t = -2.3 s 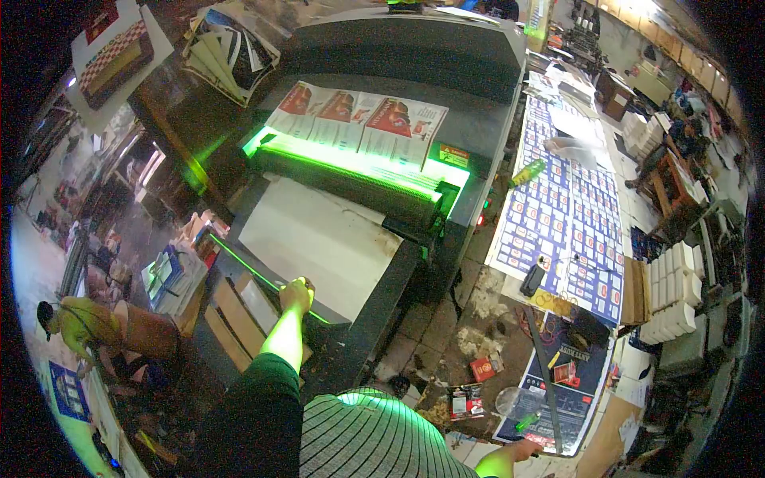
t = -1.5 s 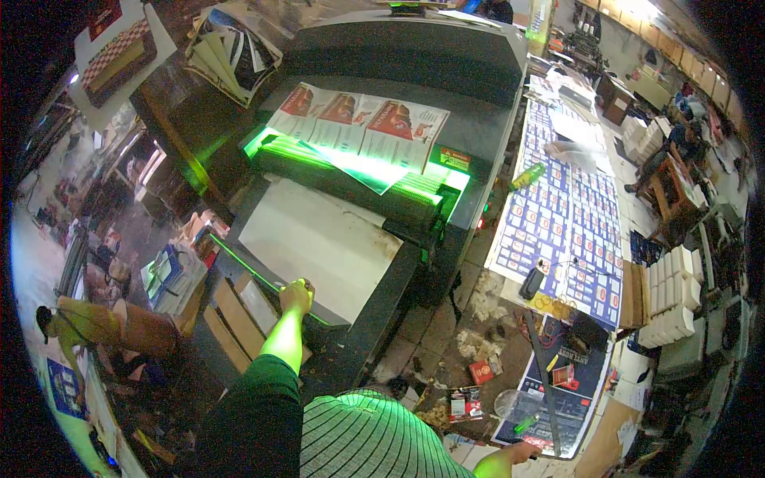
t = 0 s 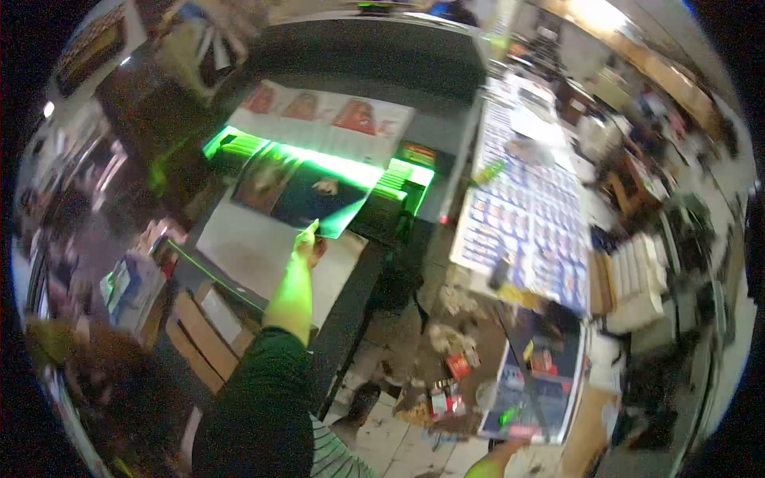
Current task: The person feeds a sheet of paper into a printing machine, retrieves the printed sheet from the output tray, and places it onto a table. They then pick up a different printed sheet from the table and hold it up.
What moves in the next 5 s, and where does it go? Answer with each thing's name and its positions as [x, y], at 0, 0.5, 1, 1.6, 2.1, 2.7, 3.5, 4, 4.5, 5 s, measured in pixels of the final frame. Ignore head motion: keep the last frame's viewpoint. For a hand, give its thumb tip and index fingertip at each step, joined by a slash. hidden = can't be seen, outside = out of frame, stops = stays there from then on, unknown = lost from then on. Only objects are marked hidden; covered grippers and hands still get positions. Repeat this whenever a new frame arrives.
dark navy printed sheet with gold artwork: [301, 191] outside hidden hidden hidden hidden hidden hidden hidden hidden
left hand: [315, 218]/[317, 227] outside unknown
right hand: [528, 437]/[526, 428] outside unknown

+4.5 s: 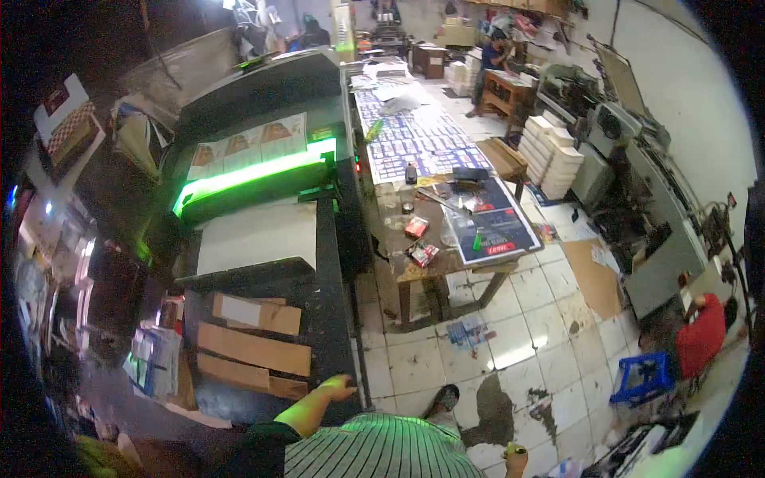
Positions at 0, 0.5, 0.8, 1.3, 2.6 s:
small black pen-like tool: [518, 451] [554, 379] [537, 355] hidden [505, 273]
left hand: [355, 388]/[350, 377] [385, 360]/[373, 358] [357, 318]/[347, 316] [277, 241]/[269, 243] [274, 244]/[271, 249]
right hand: [514, 444]/[511, 447] [546, 376]/[548, 378] [530, 349]/[531, 350] [509, 265]/[504, 270] [495, 265]/[499, 269]

